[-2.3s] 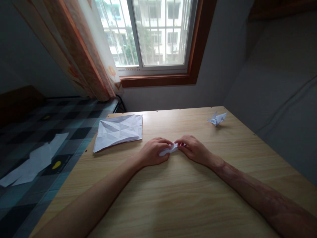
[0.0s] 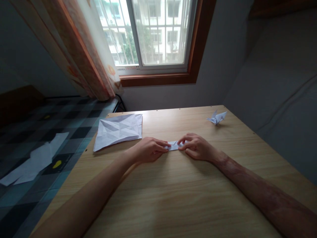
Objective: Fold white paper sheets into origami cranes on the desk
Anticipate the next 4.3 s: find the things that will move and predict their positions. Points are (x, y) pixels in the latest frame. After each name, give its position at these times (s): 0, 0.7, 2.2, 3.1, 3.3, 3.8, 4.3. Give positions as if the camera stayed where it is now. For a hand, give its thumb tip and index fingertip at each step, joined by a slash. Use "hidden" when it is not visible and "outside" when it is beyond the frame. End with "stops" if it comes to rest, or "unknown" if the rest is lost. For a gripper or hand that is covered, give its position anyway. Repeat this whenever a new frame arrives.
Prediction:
partly folded white origami paper: (173, 145) (173, 146) (172, 145) (174, 146) (173, 146) (174, 147) (175, 138)
left hand: (162, 152)/(171, 154) (162, 155)/(166, 156) (168, 149)/(168, 149) (171, 146)/(173, 147) (171, 146)/(173, 148) (171, 147)/(173, 148) (171, 141)/(169, 143)
right hand: (186, 149)/(179, 153) (181, 150)/(177, 148) (178, 147)/(174, 147) (177, 144)/(174, 146) (177, 144)/(175, 145) (177, 146)/(177, 148) (181, 138)/(183, 132)

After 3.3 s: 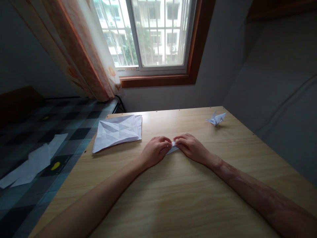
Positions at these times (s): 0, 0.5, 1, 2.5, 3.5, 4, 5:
partly folded white origami paper: (173, 147) (174, 148) (175, 139) (174, 145) (174, 147) (173, 157) (175, 167)
left hand: (171, 147)/(173, 149) (171, 148)/(172, 150) (171, 142)/(169, 144) (177, 146)/(178, 144) (175, 144)/(170, 135) (175, 145)/(175, 150) (175, 145)/(171, 150)
right hand: (177, 145)/(175, 146) (177, 147)/(177, 149) (181, 140)/(183, 133) (176, 145)/(174, 144) (175, 145)/(177, 135) (174, 149)/(175, 155) (172, 155)/(173, 157)

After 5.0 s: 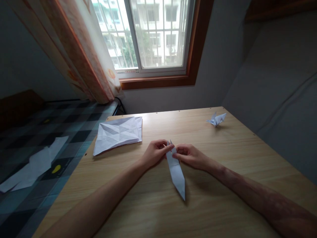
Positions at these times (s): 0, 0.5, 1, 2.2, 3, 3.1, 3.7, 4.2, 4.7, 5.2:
partly folded white origami paper: (175, 169) (177, 165) (170, 152) (163, 141) (163, 143) (163, 143) (165, 139) (176, 141) (178, 154) (178, 155)
left hand: (175, 146)/(171, 151) (169, 139)/(170, 144) (157, 131)/(158, 135) (168, 139)/(166, 143) (166, 137)/(164, 151) (164, 135)/(163, 152) (164, 135)/(164, 145) (170, 142)/(168, 146) (175, 158)/(175, 153) (179, 162)/(175, 159)
right hand: (173, 156)/(173, 159) (172, 160)/(173, 161) (173, 157)/(173, 157) (176, 147)/(181, 160) (175, 149)/(184, 159) (175, 148)/(185, 159) (181, 139)/(182, 148) (189, 131)/(190, 134) (184, 137)/(184, 135) (187, 138)/(185, 136)

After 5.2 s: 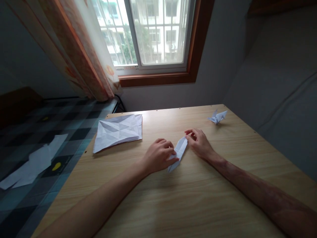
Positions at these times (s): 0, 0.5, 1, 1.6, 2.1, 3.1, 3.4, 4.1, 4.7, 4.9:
partly folded white origami paper: (178, 153) (178, 151) (178, 151) (176, 149) (173, 150) (175, 147) stops
left hand: (179, 160)/(175, 156) (179, 159)/(175, 156) (179, 159)/(175, 156) (175, 152)/(172, 155) (169, 149)/(170, 150) (171, 152)/(171, 149) (172, 152)/(170, 150) (171, 151)/(171, 150) (167, 142)/(167, 144) (168, 146)/(171, 146)
right hand: (187, 136)/(185, 134) (186, 136)/(184, 132) (182, 140)/(186, 126) (177, 150)/(170, 148) (179, 154)/(167, 152) (176, 152)/(177, 147) (176, 153)/(178, 148) (177, 155)/(175, 149) (179, 146)/(176, 140) (179, 146)/(176, 140)

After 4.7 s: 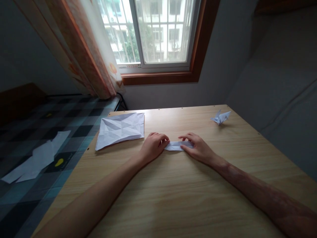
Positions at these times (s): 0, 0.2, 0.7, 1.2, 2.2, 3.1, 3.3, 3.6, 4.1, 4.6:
left hand: (169, 141)/(169, 143) (171, 145)/(173, 145) (172, 148)/(177, 149) (170, 154)/(175, 150) (175, 147)/(174, 149) (174, 149)/(170, 146) (174, 150)/(173, 147) (175, 150)/(176, 147) (177, 153)/(178, 146) (177, 152)/(178, 147)
right hand: (182, 145)/(178, 139) (182, 146)/(178, 139) (185, 145)/(179, 145) (183, 151)/(178, 152) (180, 147)/(177, 135) (180, 147)/(176, 143) (179, 148)/(177, 147) (180, 149)/(176, 150) (181, 148)/(175, 147) (181, 148)/(172, 138)

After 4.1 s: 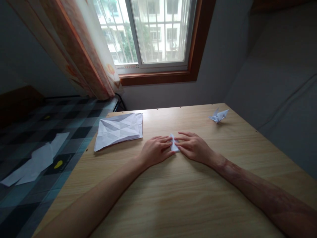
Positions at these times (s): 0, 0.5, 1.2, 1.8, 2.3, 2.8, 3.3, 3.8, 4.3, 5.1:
partly folded white origami paper: (174, 144) (175, 143) (173, 144) (173, 143) (174, 142) (172, 137) (160, 128) (164, 133) (166, 135) (167, 140)
left hand: (175, 152)/(177, 145) (175, 152)/(176, 147) (170, 145)/(172, 143) (173, 150)/(171, 146) (170, 146)/(170, 144) (166, 139)/(166, 141) (161, 134)/(159, 136) (165, 142)/(167, 140) (168, 140)/(167, 143) (167, 137)/(163, 138)
right hand: (179, 148)/(173, 146) (179, 147)/(170, 138) (180, 149)/(173, 149) (180, 147)/(177, 146) (180, 145)/(177, 140) (180, 141)/(180, 131) (174, 134)/(174, 129) (167, 137)/(169, 134) (167, 138)/(171, 140) (169, 136)/(170, 140)

